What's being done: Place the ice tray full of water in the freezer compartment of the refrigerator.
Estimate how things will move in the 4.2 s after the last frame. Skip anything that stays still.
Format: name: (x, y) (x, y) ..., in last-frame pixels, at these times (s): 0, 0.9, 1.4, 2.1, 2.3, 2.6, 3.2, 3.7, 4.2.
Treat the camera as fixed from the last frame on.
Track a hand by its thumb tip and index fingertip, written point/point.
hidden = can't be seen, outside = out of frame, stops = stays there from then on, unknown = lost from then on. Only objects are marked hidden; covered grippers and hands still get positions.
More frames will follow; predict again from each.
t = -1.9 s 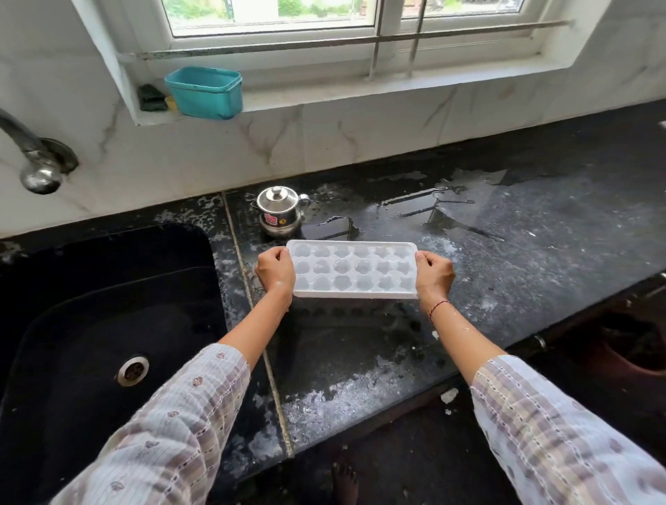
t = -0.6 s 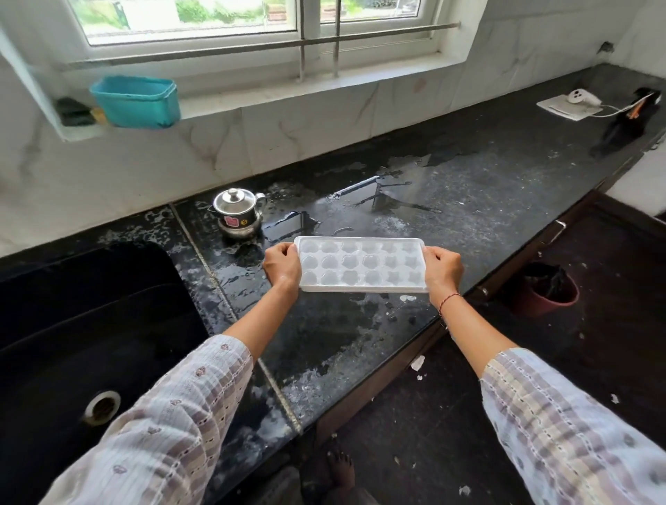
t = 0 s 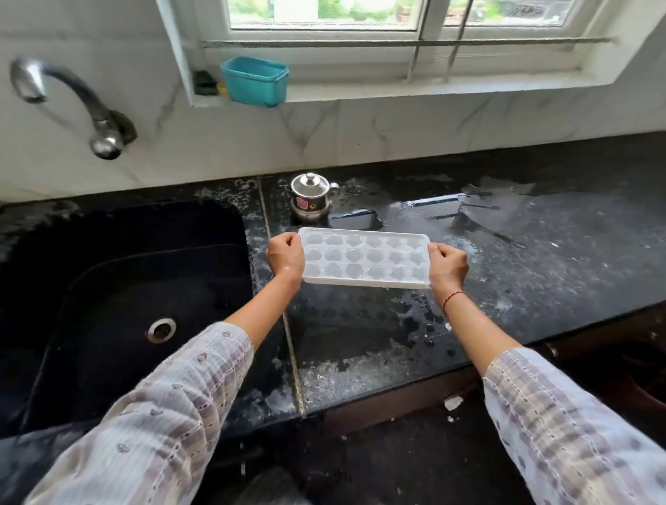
white ice cube tray: (365, 258) (266, 314) (202, 423) outside outside outside hidden hidden hidden
left hand: (293, 243)/(302, 247) (171, 359)/(191, 356) outside outside outside outside unknown
right hand: (433, 245)/(427, 256) (321, 262)/(314, 266) (252, 334)/(246, 339) (139, 448)/(131, 458) outside outside unknown

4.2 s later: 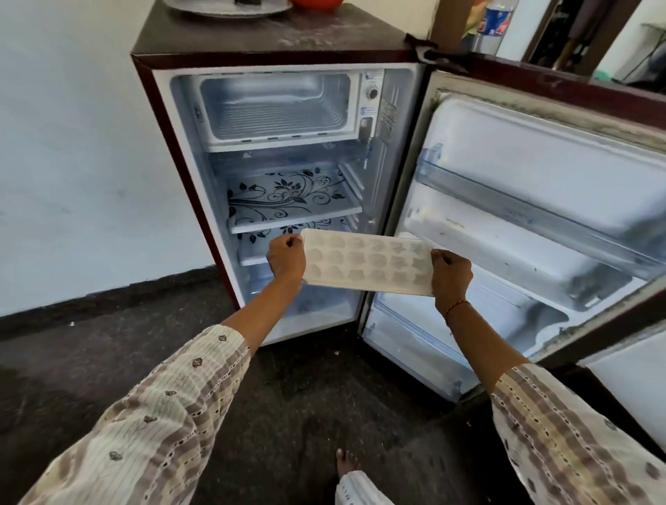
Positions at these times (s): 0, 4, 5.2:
white ice cube tray: (367, 262) (277, 114) (275, 114)
left hand: (296, 242)/(304, 251) (222, 122)/(214, 112) (285, 166)/(271, 136)
right hand: (438, 253)/(429, 254) (320, 100)/(326, 100) (310, 143)/(320, 127)

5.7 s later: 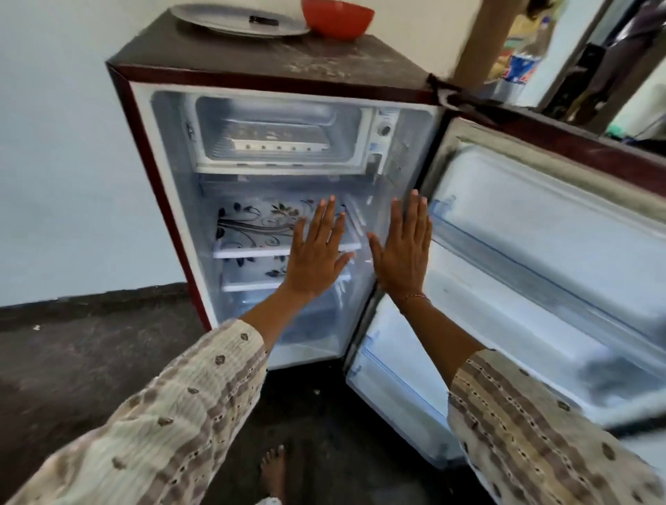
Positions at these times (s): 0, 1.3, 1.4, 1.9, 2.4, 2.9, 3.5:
maroon refrigerator door: (526, 302) (469, 315) (467, 319) (418, 329) (345, 298) (344, 262) (340, 257)
left hand: (349, 251)/(335, 214) outside outside outside/(646, 278) (159, 173)/(187, 183) (107, 123)/(101, 66) (113, 107)/(109, 55)
right hand: (370, 227)/(396, 201) outside outside outside (188, 200)/(228, 186) (187, 149)/(169, 118) (193, 144)/(172, 105)

